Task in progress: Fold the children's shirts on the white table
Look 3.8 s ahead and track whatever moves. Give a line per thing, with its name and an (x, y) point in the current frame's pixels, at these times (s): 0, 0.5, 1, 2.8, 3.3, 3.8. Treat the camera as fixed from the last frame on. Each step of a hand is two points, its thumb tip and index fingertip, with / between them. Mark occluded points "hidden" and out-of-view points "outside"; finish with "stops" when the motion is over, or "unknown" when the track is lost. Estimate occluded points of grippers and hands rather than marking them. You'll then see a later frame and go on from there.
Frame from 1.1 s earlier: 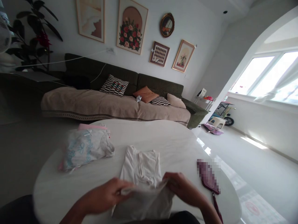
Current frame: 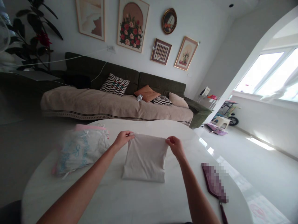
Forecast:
white child's shirt with pink print: (146, 158) (144, 175) (143, 169) (161, 149) (165, 141) (165, 141)
light grey child's shirt with blue print: (83, 150) (83, 150) (83, 150) (83, 150) (84, 149) (139, 163)
left hand: (135, 137)/(134, 136) (119, 198)/(128, 189) (111, 193)/(114, 186) unknown
right hand: (166, 141)/(167, 142) (167, 198)/(162, 194) (133, 164)/(140, 157) (148, 156)/(152, 150) (110, 155)/(112, 153) (167, 154)/(165, 161)

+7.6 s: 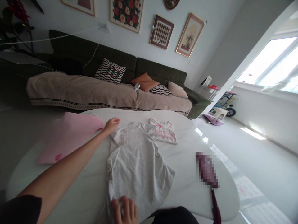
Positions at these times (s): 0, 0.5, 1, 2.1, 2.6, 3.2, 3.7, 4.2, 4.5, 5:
light grey child's shirt with blue print: (137, 169) (140, 163) (138, 163) (133, 160) (138, 171) (137, 172) (135, 163) (130, 165) (127, 172) (121, 188)
left hand: (121, 124)/(121, 122) (108, 130)/(108, 132) (108, 131)/(108, 130) (123, 143)/(123, 135) (123, 143)/(120, 142) (120, 140)/(120, 136) (141, 136)/(136, 127) (139, 154)/(135, 140) outside/(125, 206) (99, 177)/(104, 171)

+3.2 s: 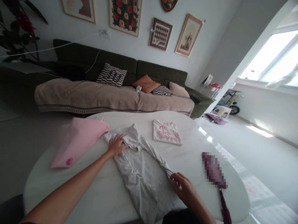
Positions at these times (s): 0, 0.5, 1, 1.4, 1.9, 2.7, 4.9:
light grey child's shirt with blue print: (143, 174) (141, 165) (136, 168) (134, 175) (130, 191) (132, 176) (127, 217)
left hand: (125, 143)/(125, 139) (145, 138)/(140, 129) (144, 156)/(140, 143) outside/(134, 208) (109, 181)/(113, 174) (122, 149)/(126, 148) outside
right hand: (175, 181)/(170, 179) (169, 191)/(165, 174) (163, 203)/(151, 187) (165, 215)/(153, 206) unknown

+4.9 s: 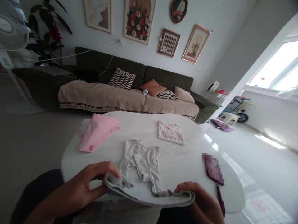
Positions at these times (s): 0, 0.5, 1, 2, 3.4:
light grey child's shirt with blue print: (143, 176) (140, 164) (146, 129) (140, 161) (169, 130)
left hand: (113, 181)/(117, 178) (133, 133)/(131, 131) (128, 129)/(127, 124) (150, 184)/(152, 180) (162, 130)/(159, 127)

